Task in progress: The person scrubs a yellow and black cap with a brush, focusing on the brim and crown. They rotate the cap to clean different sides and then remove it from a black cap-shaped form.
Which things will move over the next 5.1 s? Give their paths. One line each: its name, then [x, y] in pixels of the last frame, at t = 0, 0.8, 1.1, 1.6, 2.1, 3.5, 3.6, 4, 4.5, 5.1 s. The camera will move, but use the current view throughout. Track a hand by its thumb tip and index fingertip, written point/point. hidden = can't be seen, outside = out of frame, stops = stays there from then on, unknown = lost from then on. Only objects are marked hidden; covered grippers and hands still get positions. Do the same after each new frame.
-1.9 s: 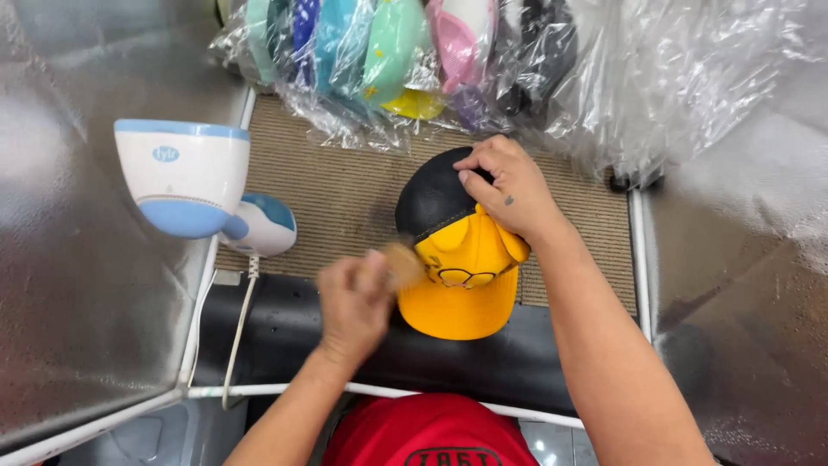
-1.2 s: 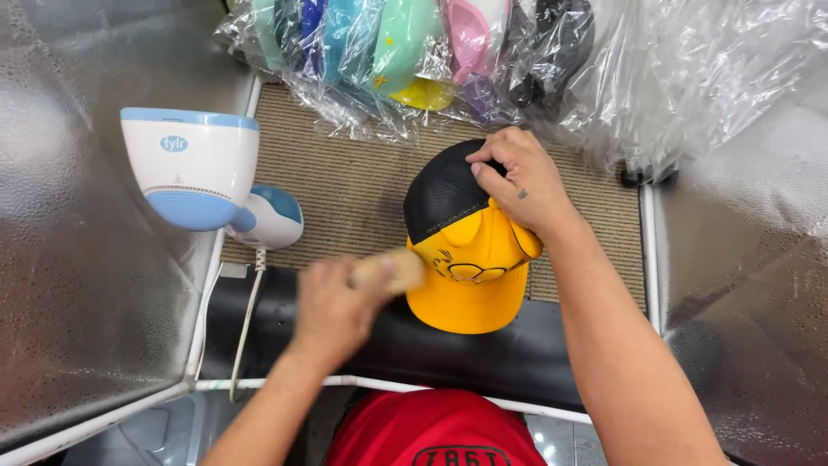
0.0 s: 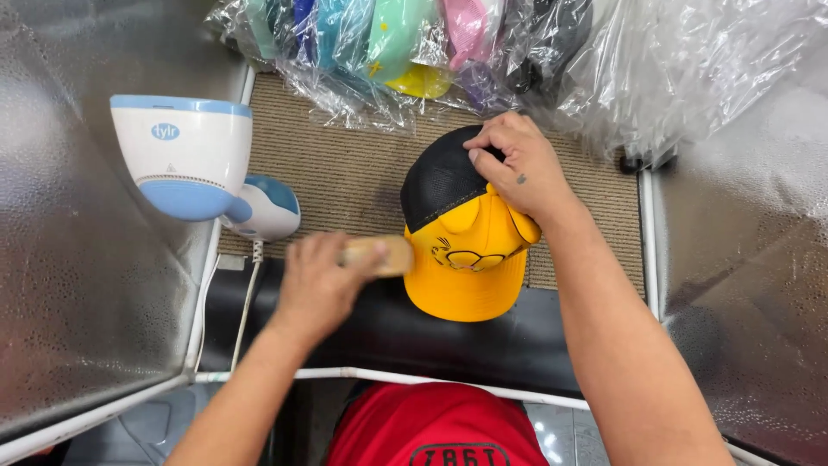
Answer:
wooden scrub brush: [373, 256] [440, 340] [433, 315] [474, 288] [480, 311] [488, 297] [535, 284] [546, 276] [562, 253] [479, 296]
left hand: [372, 273]/[383, 256] [423, 357]/[427, 319] [417, 339]/[399, 292] [412, 295]/[417, 287] [414, 297]/[419, 294] [415, 293]/[418, 292] [416, 293]/[420, 292] [416, 295]/[421, 294] [412, 291]/[418, 291] [424, 295]/[419, 289]
right hand: [472, 152]/[471, 148] [454, 368]/[438, 321] [459, 344]/[446, 317] [495, 315]/[484, 292] [500, 337]/[496, 321] [509, 329]/[504, 310] [551, 318]/[547, 297] [557, 300]/[567, 268] [579, 276]/[587, 248] [509, 300]/[502, 283]

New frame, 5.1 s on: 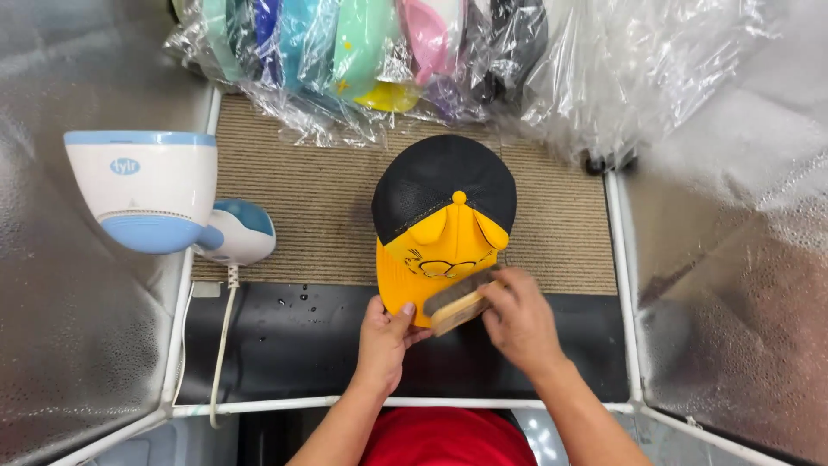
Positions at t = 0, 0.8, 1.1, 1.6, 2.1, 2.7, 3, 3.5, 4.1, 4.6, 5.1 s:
wooden scrub brush: [463, 302] [519, 239] [499, 237] [443, 301] [506, 269] [469, 334] [508, 313] [399, 305] [401, 298] [562, 285] [547, 280]
right hand: [493, 303]/[485, 288] [510, 274]/[547, 238] [491, 278]/[521, 234] [478, 309]/[469, 290] [524, 276]/[528, 250] [491, 362]/[479, 315] [515, 349]/[522, 299] [404, 340]/[412, 290] [400, 332]/[418, 285] [571, 313]/[582, 277] [556, 307]/[564, 264]

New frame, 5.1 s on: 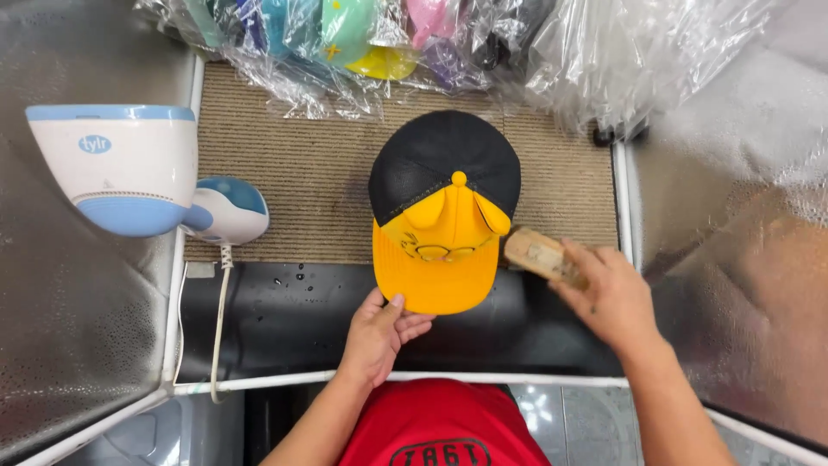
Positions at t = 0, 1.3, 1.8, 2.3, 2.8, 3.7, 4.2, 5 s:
wooden scrub brush: [547, 259] [547, 245] [446, 262] [545, 192] [468, 254] [548, 219] [402, 291] [441, 218]
left hand: [400, 295]/[408, 280] [410, 297]/[410, 285] [412, 296]/[409, 288] [412, 298]/[410, 288] [411, 299]/[407, 292] [408, 293]/[408, 284] [436, 309]/[410, 277] [441, 252]/[450, 217]
right hand: [556, 286]/[565, 243] [564, 261]/[575, 234] [454, 298]/[477, 249] [529, 228]/[564, 202] [466, 297]/[484, 250] [550, 246]/[567, 215] [437, 321]/[436, 307] [438, 112]/[432, 103]

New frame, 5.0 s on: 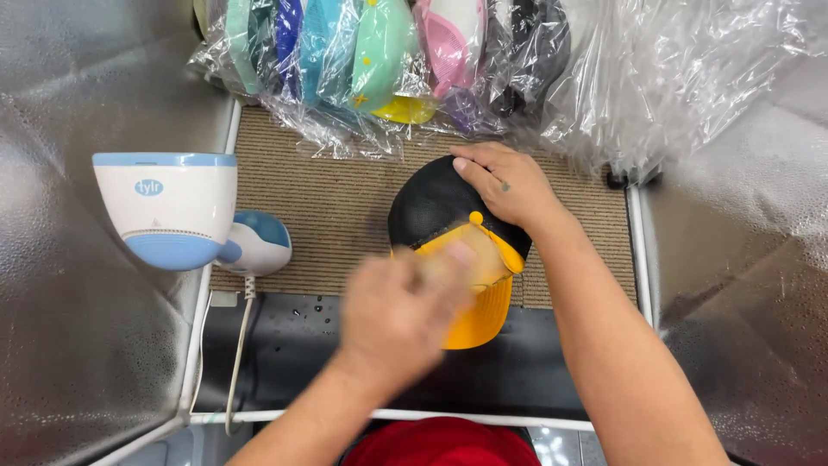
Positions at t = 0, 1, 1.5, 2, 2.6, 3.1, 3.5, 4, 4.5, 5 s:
wooden scrub brush: [459, 263] [406, 228] [428, 294] [385, 280] [414, 234] [378, 196] [390, 239] [448, 200] [393, 226] [418, 210]
yellow and black cap: [459, 250] [461, 251] [456, 251] [456, 249] [459, 251] [456, 248] [466, 264] stops
left hand: [458, 295]/[468, 263] [424, 258]/[405, 220] [433, 284]/[431, 285] [383, 284]/[396, 272] [424, 263]/[396, 218] [402, 210]/[353, 182] [429, 253]/[366, 229] [456, 232]/[433, 183] [402, 249]/[369, 208] [420, 234]/[396, 198]
right hand: [457, 160]/[451, 150] [455, 161]/[449, 152] [454, 163]/[451, 154] [455, 161]/[450, 149] [450, 164]/[447, 154] [492, 138]/[490, 148] [481, 227]/[510, 181] [515, 230]/[524, 197] stops

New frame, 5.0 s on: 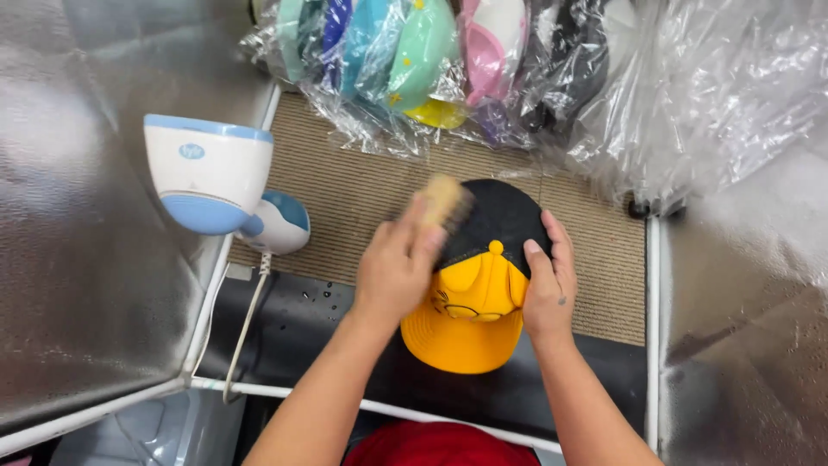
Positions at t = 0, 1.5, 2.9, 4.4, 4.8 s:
wooden scrub brush: [437, 211] [518, 187] [499, 172] [475, 200] [518, 223]
left hand: [436, 234]/[418, 197] [516, 200]/[511, 180] [500, 174]/[496, 167] [470, 235]/[470, 210] [511, 262]/[521, 228]
right hand: [535, 246]/[547, 215] [540, 252]/[550, 223] [549, 254]/[552, 227] [497, 255]/[529, 224] [506, 255]/[535, 229]

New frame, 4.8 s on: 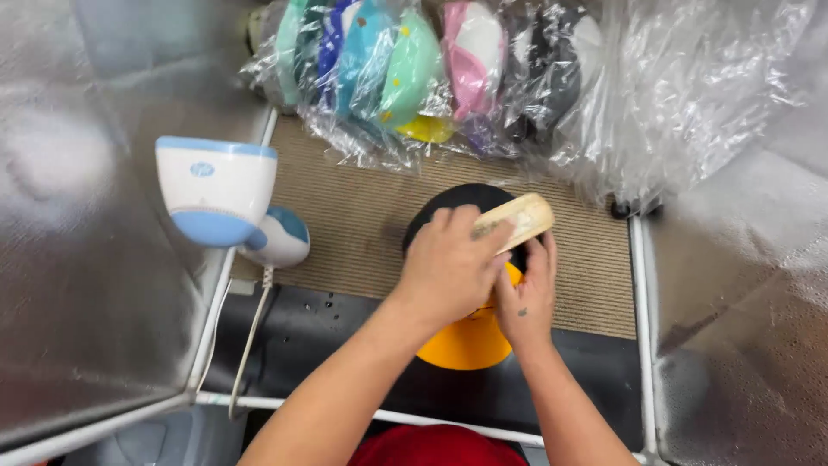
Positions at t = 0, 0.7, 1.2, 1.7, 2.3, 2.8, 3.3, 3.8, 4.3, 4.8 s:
wooden scrub brush: [508, 224] [433, 230] [473, 234] [431, 234] [444, 236] [465, 203] [451, 219] [534, 205] [482, 194] [534, 251]
yellow and black cap: [467, 274] [472, 276] [470, 275] [473, 273] [469, 269] [469, 270] [466, 272] [464, 267] [453, 268] [453, 263]
left hand: [504, 261]/[511, 229] [436, 267]/[421, 233] [478, 274]/[475, 241] [437, 271]/[418, 235] [438, 277]/[427, 245] [489, 303]/[484, 266] [486, 305]/[483, 267] [475, 298]/[440, 250] [484, 296]/[479, 257] [478, 294]/[495, 264]
right hand: [499, 256]/[524, 231] [493, 259]/[522, 232] [494, 258]/[524, 230] [493, 258]/[521, 230] [487, 278]/[515, 214] [479, 227]/[471, 202] [466, 247]/[461, 225] [551, 202]/[543, 195] [492, 218]/[493, 196] [539, 274]/[553, 249]

